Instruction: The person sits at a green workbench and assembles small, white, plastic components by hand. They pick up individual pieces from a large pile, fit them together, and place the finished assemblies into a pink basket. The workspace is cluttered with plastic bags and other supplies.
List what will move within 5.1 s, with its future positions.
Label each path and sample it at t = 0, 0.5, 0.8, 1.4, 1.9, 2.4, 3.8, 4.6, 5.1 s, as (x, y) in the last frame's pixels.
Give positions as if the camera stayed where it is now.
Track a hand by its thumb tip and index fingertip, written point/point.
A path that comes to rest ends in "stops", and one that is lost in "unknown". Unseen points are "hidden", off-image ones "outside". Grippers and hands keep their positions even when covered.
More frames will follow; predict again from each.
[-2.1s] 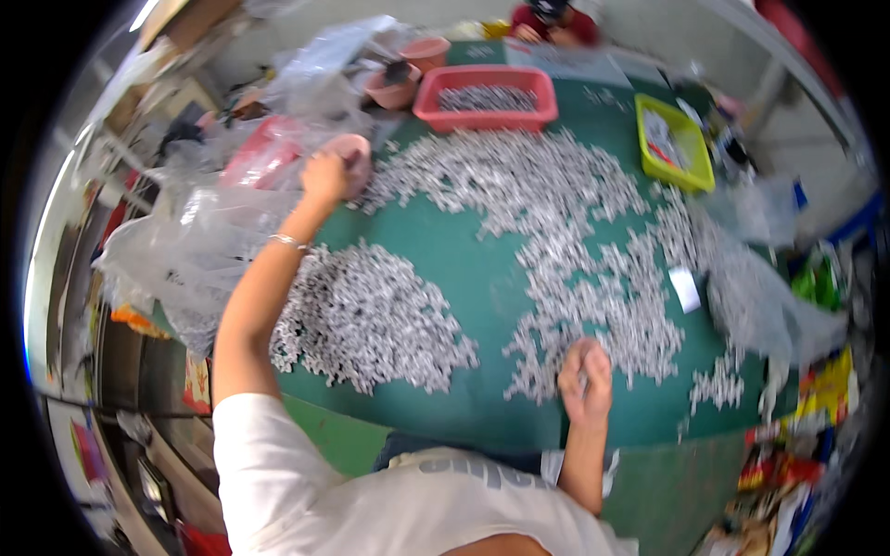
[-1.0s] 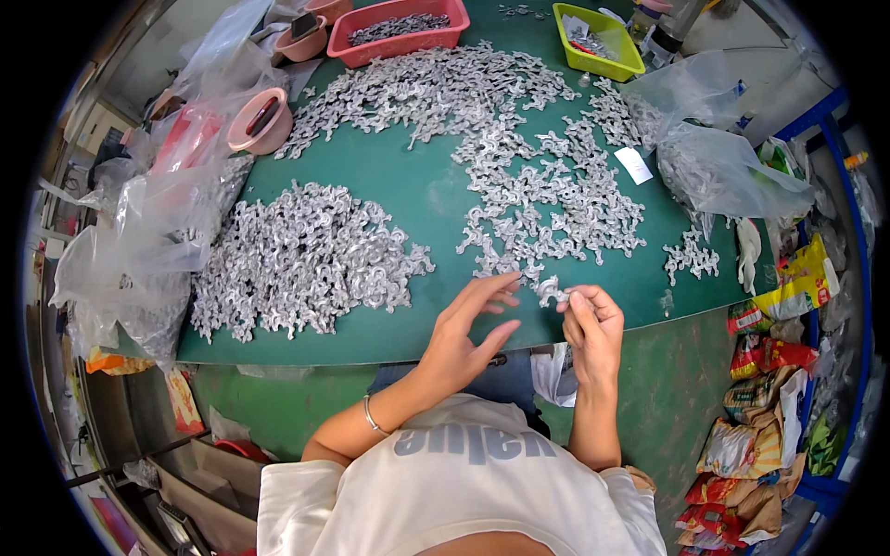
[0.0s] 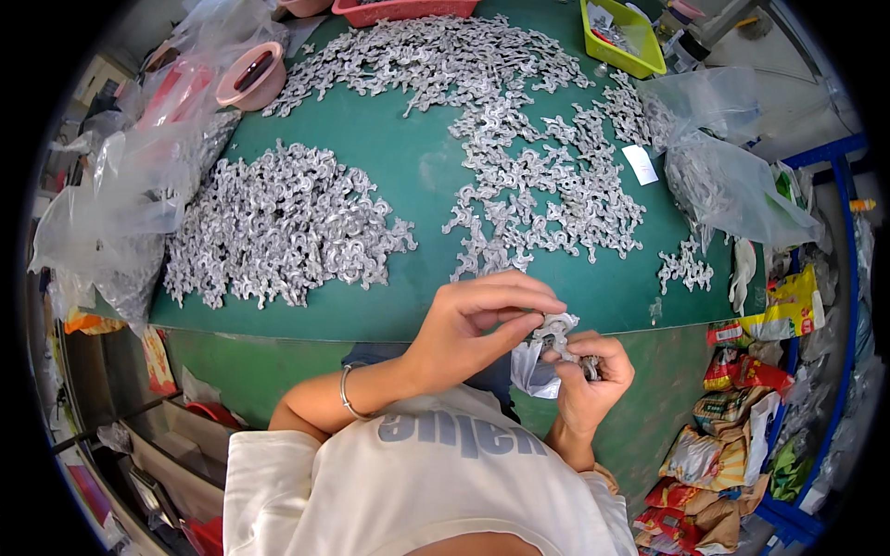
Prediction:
handful of silver-grey parts: (591, 368) (594, 388) (589, 386) hidden hidden hidden hidden (590, 327) (580, 311)
silver-grey crescent part: (555, 332) (578, 347) (570, 345) (563, 349) (565, 365) (555, 374) (602, 384) hidden hidden
left hand: (528, 322)/(553, 308) (553, 345)/(581, 317) (551, 345)/(574, 311) (532, 374)/(550, 335) (537, 393)/(554, 355) (535, 408)/(555, 344) (579, 377)/(587, 373) (489, 277)/(490, 242) (489, 281)/(495, 249)
right hand: (548, 358)/(570, 346) (557, 383)/(588, 370) (570, 379)/(591, 355) (578, 359)/(584, 321) (583, 371)/(573, 332) (584, 375)/(563, 336) (635, 373)/(621, 379) (615, 294)/(600, 295) (526, 276)/(532, 263)

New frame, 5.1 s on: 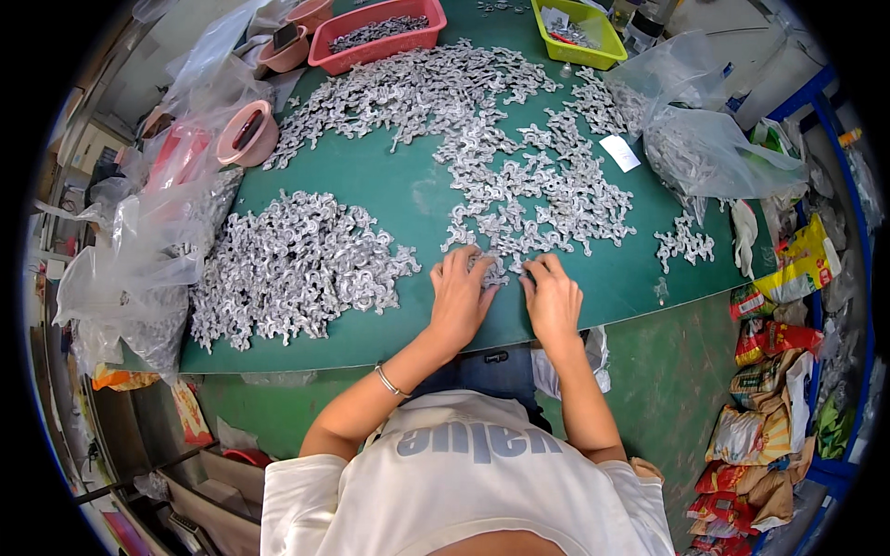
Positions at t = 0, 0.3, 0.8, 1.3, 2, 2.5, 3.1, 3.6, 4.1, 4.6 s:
handful of silver-grey parts: (582, 303) (575, 295) (588, 329) (577, 343) (563, 356) (562, 355) (572, 318) (556, 323) (553, 323) (546, 318)
silver-grey crescent part: (516, 267) (537, 282) (543, 314) (540, 328) (546, 329) (550, 328) hidden hidden hidden hidden
small silver-grey part: hidden hidden hidden hidden hidden hidden hidden hidden (487, 247) (432, 240)
left hand: (493, 290)/(493, 260) (511, 296)/(512, 264) (515, 315)/(523, 313) (510, 312)/(519, 334) (521, 321)/(527, 335) (527, 320)/(533, 335) (496, 288)/(492, 271) (493, 283)/(485, 268) (499, 249)/(490, 244) (430, 248)/(420, 239)
right hand: (526, 279)/(530, 266) (556, 277)/(555, 276) (561, 310)/(562, 309) (567, 318)/(564, 330) (576, 305)/(568, 325) (576, 302)/(570, 323) (591, 280)/(577, 280) (555, 284)/(547, 283) (550, 284)/(542, 283) (540, 280)/(532, 280)

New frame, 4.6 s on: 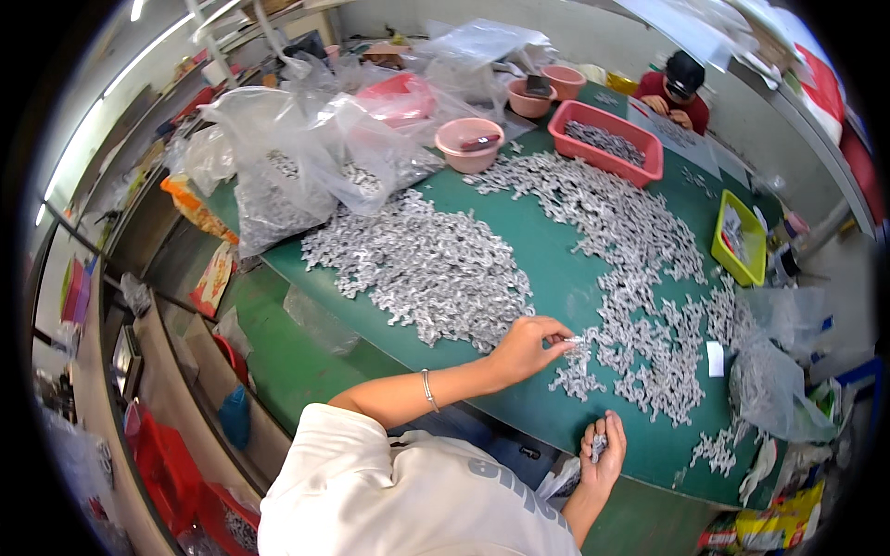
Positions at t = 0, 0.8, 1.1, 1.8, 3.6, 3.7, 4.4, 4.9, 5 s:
handful of silver-grey parts: (598, 446) (607, 453) (600, 449) hidden (640, 431) (640, 430) (638, 426) stops
silver-grey crescent part: hidden hidden (592, 384) (594, 386) (630, 392) (631, 391) (632, 384) stops
left hand: (569, 345)/(567, 334) (433, 231)/(430, 206) (533, 393)/(545, 385) (518, 390)/(530, 382) (612, 394)/(631, 381) (614, 394)/(633, 375) (603, 408)/(628, 369) (600, 409)/(623, 375) (600, 407)/(623, 375)
right hand: (613, 417)/(607, 414) (620, 427)/(618, 413) (612, 422)/(612, 406) (603, 387)/(610, 381) (634, 412)/(630, 415) stops

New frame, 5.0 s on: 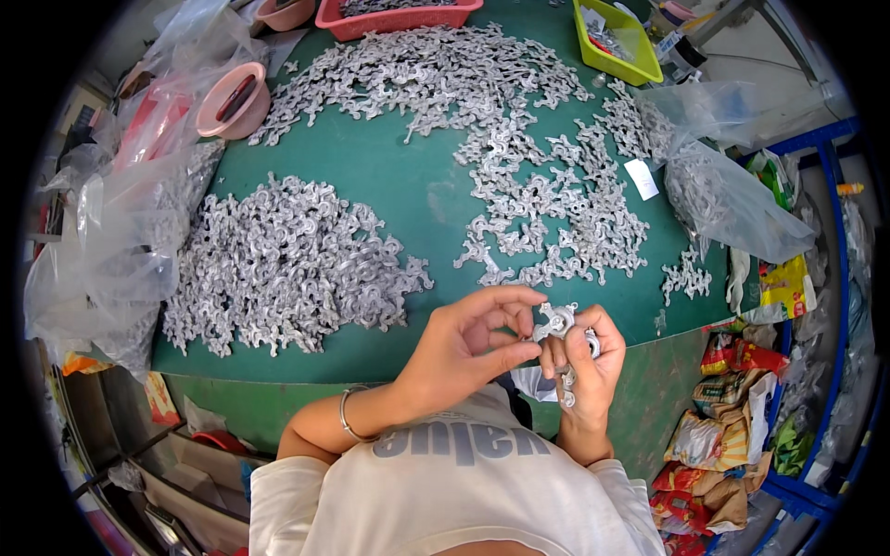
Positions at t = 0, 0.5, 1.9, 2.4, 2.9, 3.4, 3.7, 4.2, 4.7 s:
handful of silver-grey parts: (588, 349) (574, 315) (550, 360) (553, 318) (551, 317) (548, 315) (546, 333) (535, 348) (539, 356)
silver-grey crescent part: (555, 321) (434, 257) hidden hidden hidden hidden hidden hidden hidden
silver-grey crescent part: (528, 277) (528, 277) (522, 294) (395, 233) hidden hidden hidden hidden hidden
silver-grey crescent part: hidden hidden hidden (515, 291) (476, 253) (496, 295) (505, 309) (507, 312) (518, 334)
left hand: (532, 357)/(543, 299) (421, 286)/(424, 250) (509, 329)/(512, 297) (391, 263)/(385, 248) (351, 266)/(340, 243) (466, 313)/(472, 292) (468, 318)/(475, 313) (470, 321)/(475, 322) (491, 363)/(496, 354)
right hand: (575, 330)/(570, 333) (540, 306)/(551, 285) (554, 294)/(523, 310) (528, 293)/(522, 273) (489, 263)/(494, 253) (520, 288)/(518, 302) (530, 293)/(523, 317) (532, 288)/(525, 319) (538, 292)/(525, 323)

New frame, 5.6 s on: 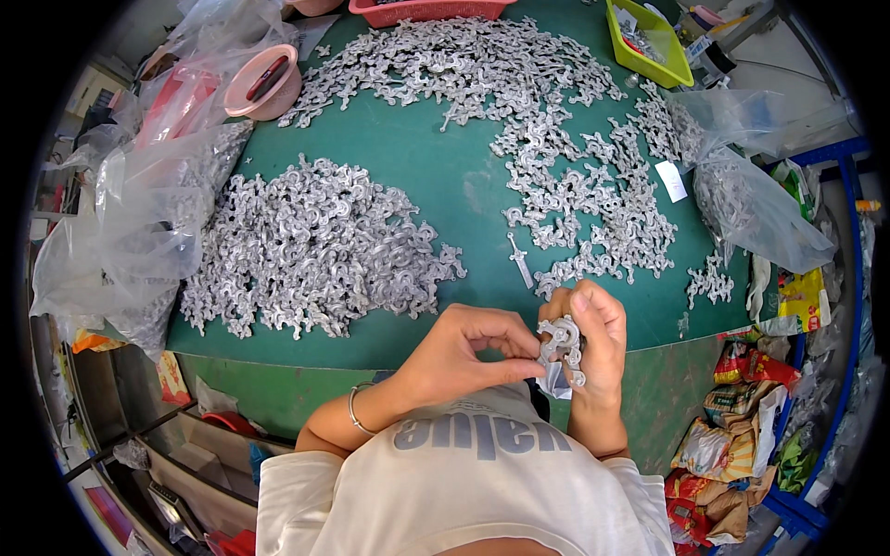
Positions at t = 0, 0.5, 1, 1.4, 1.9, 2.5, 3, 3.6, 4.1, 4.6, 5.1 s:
handful of silver-grey parts: (572, 354) (572, 355) (578, 356) (584, 325) (598, 337) (602, 343) (598, 339) (587, 333) (613, 343) (607, 335) (601, 330)
silver-grey crescent part: (558, 338) (558, 341) (562, 338) (556, 315) (571, 329) (579, 339) (575, 338) (576, 326) (588, 344) (579, 350) (572, 345)
left hand: (534, 374)/(536, 360) (536, 379)/(536, 362) (536, 373)/(537, 362) (527, 352)/(527, 345) (541, 366)/(545, 353) (543, 375)/(549, 363) (547, 375)/(551, 363) (555, 366)/(559, 351) (568, 378)/(585, 305) (569, 405)/(569, 320) (564, 395)/(556, 316)
right hand: (575, 293)/(571, 326) (580, 297)/(564, 317) (588, 292)/(569, 315) (587, 275)/(565, 261) (572, 340)/(569, 301) (575, 369)/(570, 315) (600, 363)/(566, 314) (611, 342)/(565, 303) (592, 360)/(600, 318) (611, 339)/(585, 322) (604, 335)/(580, 320)

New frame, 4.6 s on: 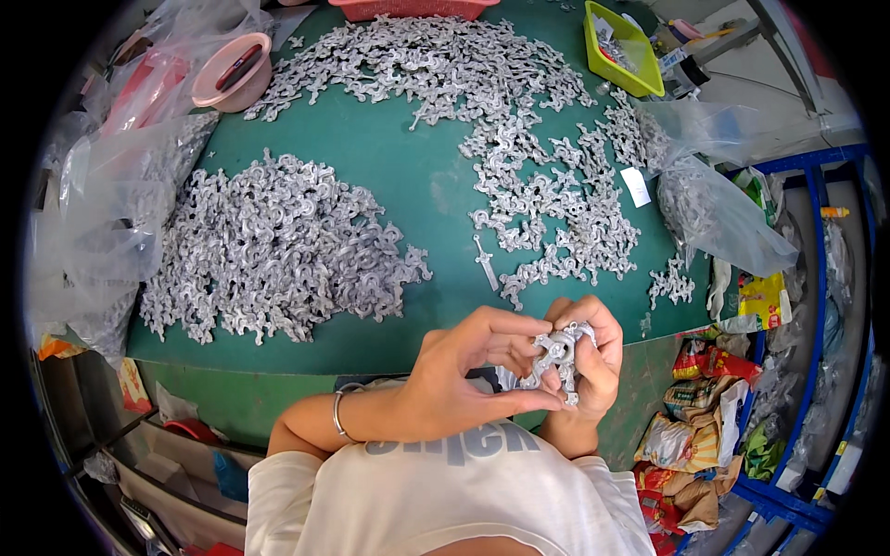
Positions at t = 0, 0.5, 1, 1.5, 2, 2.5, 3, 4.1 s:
handful of silver-grey parts: (581, 338) (577, 334) (568, 329) (558, 323) (556, 323) (563, 318) (563, 331) (580, 372)
silver-grey crescent part: (555, 353) (548, 349) (541, 346) (536, 342) (531, 343) hidden hidden hidden
silver-grey crescent part: (512, 288) (512, 288) (512, 288) (512, 288) (512, 288) (512, 288) (522, 309) (542, 344)
left hand: (546, 407)/(545, 325) (541, 398)/(532, 321) (534, 386)/(526, 317) (529, 385)/(522, 315) (528, 375)/(520, 312) (358, 268)/(349, 236) (486, 324)/(494, 278) (525, 336)/(546, 323)
right hand: (586, 342)/(559, 326) (581, 338)/(555, 324) (575, 328)/(548, 319) (568, 319)/(543, 313) (565, 326)/(539, 310) (533, 309)/(545, 295) (541, 316)/(542, 315) (558, 376)/(567, 359)

